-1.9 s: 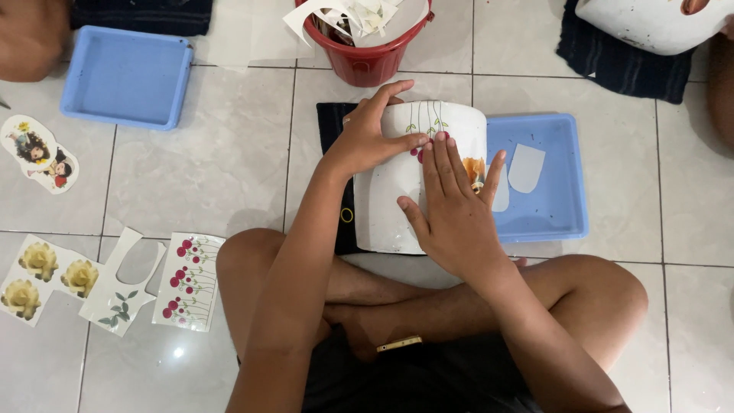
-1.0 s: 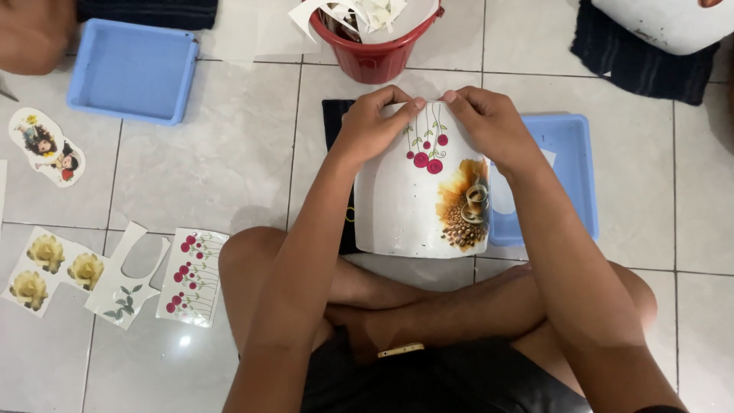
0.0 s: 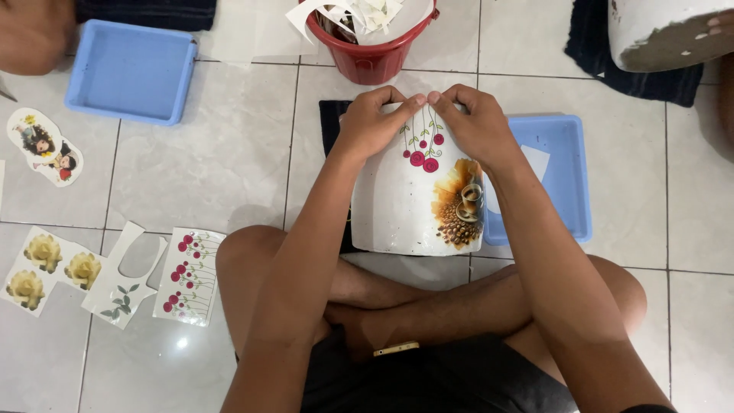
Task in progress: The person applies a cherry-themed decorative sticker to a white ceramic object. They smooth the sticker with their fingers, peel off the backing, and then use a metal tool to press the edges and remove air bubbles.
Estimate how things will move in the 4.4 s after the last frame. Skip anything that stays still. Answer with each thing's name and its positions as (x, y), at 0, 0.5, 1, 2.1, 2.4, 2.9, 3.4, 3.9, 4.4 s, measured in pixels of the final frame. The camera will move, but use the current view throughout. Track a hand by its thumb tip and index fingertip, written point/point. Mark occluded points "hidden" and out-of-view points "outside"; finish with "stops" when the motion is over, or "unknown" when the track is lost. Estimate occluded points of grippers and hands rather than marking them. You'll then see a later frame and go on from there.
white ceramic pot with coffee and flower decals: (417, 179) (417, 177) (399, 178) (403, 179) (404, 180) (409, 178) (405, 178) (386, 183) (386, 183)
left hand: (421, 99)/(412, 113) (424, 99)/(411, 118) (373, 97)/(378, 86) (379, 113)/(382, 120) (391, 114)/(384, 126) (400, 107)/(396, 126) (390, 98)/(391, 117) (308, 145)/(320, 120) (233, 220)/(257, 200)
right hand: (435, 95)/(435, 111) (438, 94)/(436, 117) (531, 87)/(475, 98) (407, 111)/(407, 96) (409, 111)/(418, 123) (425, 98)/(429, 122) (497, 138)/(494, 139) (473, 182)/(474, 179) (464, 199)/(461, 205)

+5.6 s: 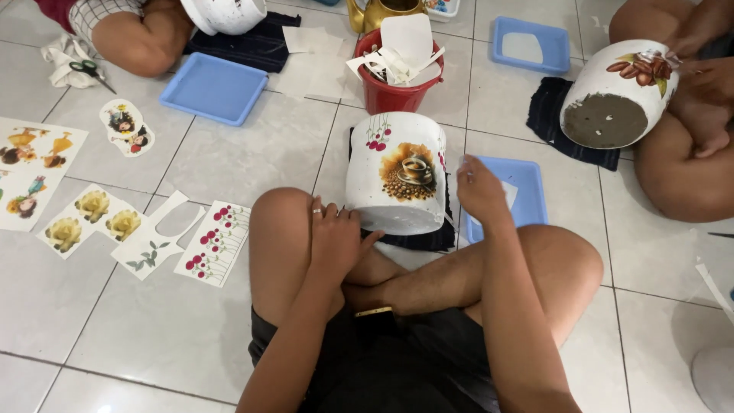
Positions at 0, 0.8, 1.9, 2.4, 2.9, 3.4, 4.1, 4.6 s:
left hand: (380, 231)/(354, 220) (381, 221)/(350, 231) (385, 219)/(351, 228) (336, 166)/(351, 188) (343, 137)/(372, 158) (355, 138)/(368, 162) (315, 158)/(330, 151) (327, 151)/(340, 145)
right hand: (462, 174)/(464, 159) (455, 162)/(456, 154) (457, 176)/(455, 185) (433, 246)/(442, 235) (424, 223)/(437, 201) (444, 231)/(449, 207) (449, 220)/(451, 210) (456, 216)/(459, 216)

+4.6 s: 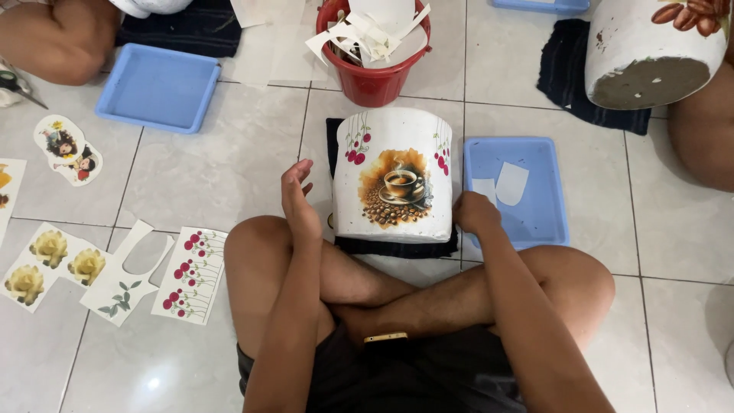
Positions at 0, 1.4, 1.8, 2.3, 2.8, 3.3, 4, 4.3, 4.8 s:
white ceramic pot with coffee and flower decals: (393, 174) (413, 192) (411, 187) (405, 178) (402, 181) (410, 178) stops
metal craft knife: hidden (474, 226) (416, 255) (479, 212) (559, 159) (495, 130) (475, 123) (471, 123) (465, 129)
left hand: (289, 175)/(306, 162) (459, 131)/(449, 139) (459, 127)/(439, 133) (416, 90)/(416, 101) (401, 112)/(419, 114) (426, 114)/(442, 104) (422, 115)/(426, 108) (423, 117)/(427, 109) (427, 119)/(431, 109)
right hand: (456, 217)/(460, 214) (462, 211)/(466, 203) (410, 248)/(427, 243) (459, 239)/(478, 202) (589, 138)/(529, 145) (474, 115)/(475, 127) (458, 114)/(458, 106) (455, 114)/(454, 106) (453, 119)/(450, 113)

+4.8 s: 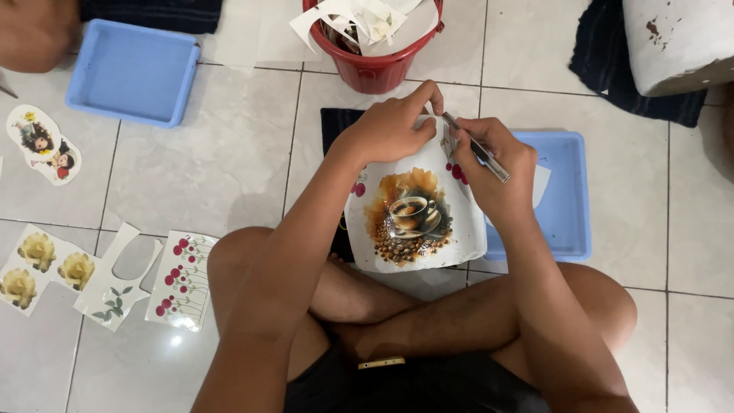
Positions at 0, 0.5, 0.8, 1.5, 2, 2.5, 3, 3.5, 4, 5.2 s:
white ceramic pot with coffee and flower decals: (415, 194) (416, 194) (415, 194) (413, 195) (413, 195) (412, 194) (407, 195) (400, 196) stops
metal craft knife: (476, 147) (475, 159) (471, 167) (460, 180) (453, 186) (450, 192) (439, 202) (444, 204) (449, 194) (450, 190)
left hand: (430, 128)/(436, 117) (431, 125)/(435, 116) (430, 124)/(434, 115) (431, 124)/(434, 116) (441, 129)/(435, 116) (440, 128)/(434, 116) (430, 132)/(425, 116) (420, 145)/(412, 120) (413, 150)/(404, 121) (409, 147)/(405, 122)
right hand: (461, 134)/(458, 126) (461, 148)/(459, 138) (459, 155)/(459, 142) (450, 170)/(455, 158) (446, 177)/(454, 164) (442, 184)/(449, 169) (431, 193)/(435, 175) (433, 194)/(431, 178) (438, 190)/(436, 170) (437, 186)/(434, 168)

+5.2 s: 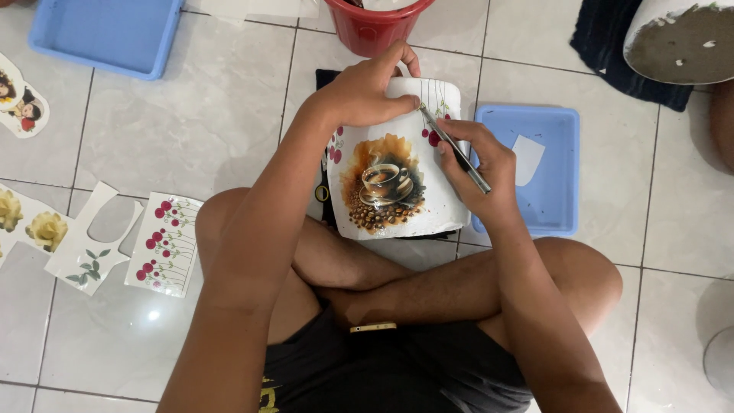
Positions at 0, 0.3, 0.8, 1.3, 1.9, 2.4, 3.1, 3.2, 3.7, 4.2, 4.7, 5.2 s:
metal craft knife: (455, 149) (452, 154) (450, 163) (448, 174) (448, 180) (513, 92) (475, 81) (475, 79) (474, 80) (475, 79) stops
right hand: (442, 145)/(440, 125) (438, 149)/(438, 129) (439, 155)/(438, 138) (441, 165)/(444, 151) (439, 175)/(444, 157) (484, 83)/(481, 95) (442, 90)/(447, 94) (442, 89)/(447, 94) (443, 93)/(449, 91) (444, 89)/(451, 90) (449, 85)/(453, 92) (450, 86)/(456, 92)

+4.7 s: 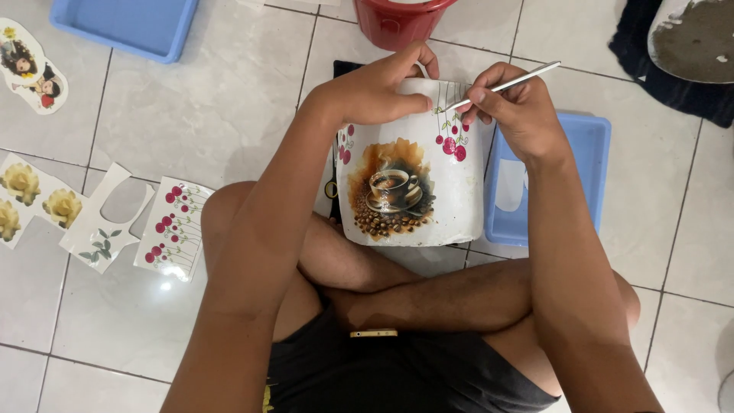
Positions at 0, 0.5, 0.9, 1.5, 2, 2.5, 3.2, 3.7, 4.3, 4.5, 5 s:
metal craft knife: (502, 86) (503, 88) (503, 89) (500, 90) (498, 95) (502, 100) (501, 107) (557, 112) (510, 179) (508, 176) (498, 178)
left hand: (428, 105)/(433, 82) (439, 107)/(428, 79) (431, 110)/(431, 81) (426, 98)/(431, 81) (426, 98)/(431, 81) (429, 103)/(431, 81) (438, 106)/(431, 81) (448, 178)/(445, 131) (442, 145)/(440, 106) (453, 140)/(443, 59) (440, 137)/(438, 58)
right hand: (469, 90)/(473, 98) (471, 91)/(477, 98) (470, 92)/(475, 98) (465, 98)/(471, 97) (463, 104)/(469, 104) (467, 108)/(473, 110) (465, 118)/(471, 116) (531, 98)/(513, 107) (494, 167)/(491, 150) (490, 166)/(489, 151) (486, 169)/(477, 153)

